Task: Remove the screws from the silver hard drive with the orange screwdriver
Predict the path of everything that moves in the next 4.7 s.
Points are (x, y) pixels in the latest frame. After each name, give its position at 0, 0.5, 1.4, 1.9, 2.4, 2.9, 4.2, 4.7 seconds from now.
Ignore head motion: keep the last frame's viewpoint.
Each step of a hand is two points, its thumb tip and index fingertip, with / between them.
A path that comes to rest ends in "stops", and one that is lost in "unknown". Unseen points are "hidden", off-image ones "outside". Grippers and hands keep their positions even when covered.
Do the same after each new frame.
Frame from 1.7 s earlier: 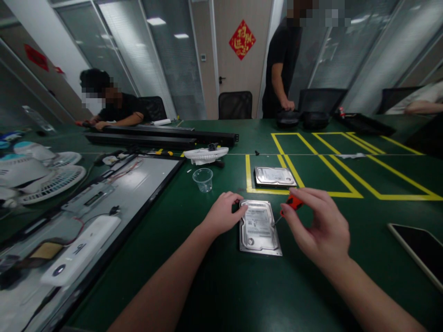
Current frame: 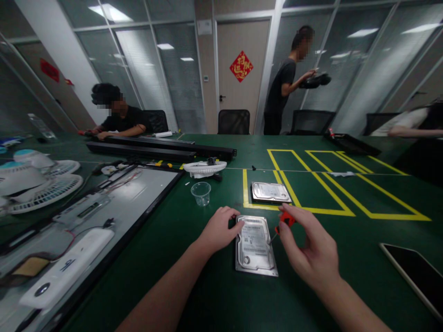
left hand: (242, 221)/(241, 218) (242, 222)/(242, 219) (243, 222)/(242, 219) (244, 222)/(242, 219) (244, 222)/(243, 217) (242, 222)/(242, 219) (225, 211)/(225, 216) (243, 285)/(243, 227)

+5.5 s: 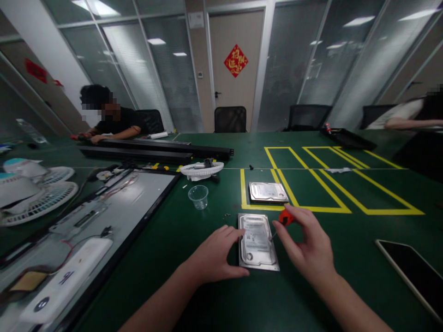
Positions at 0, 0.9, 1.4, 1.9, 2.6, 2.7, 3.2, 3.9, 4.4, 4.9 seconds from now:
left hand: (248, 277)/(250, 233) (235, 235)/(245, 224) (247, 244)/(248, 222) stops

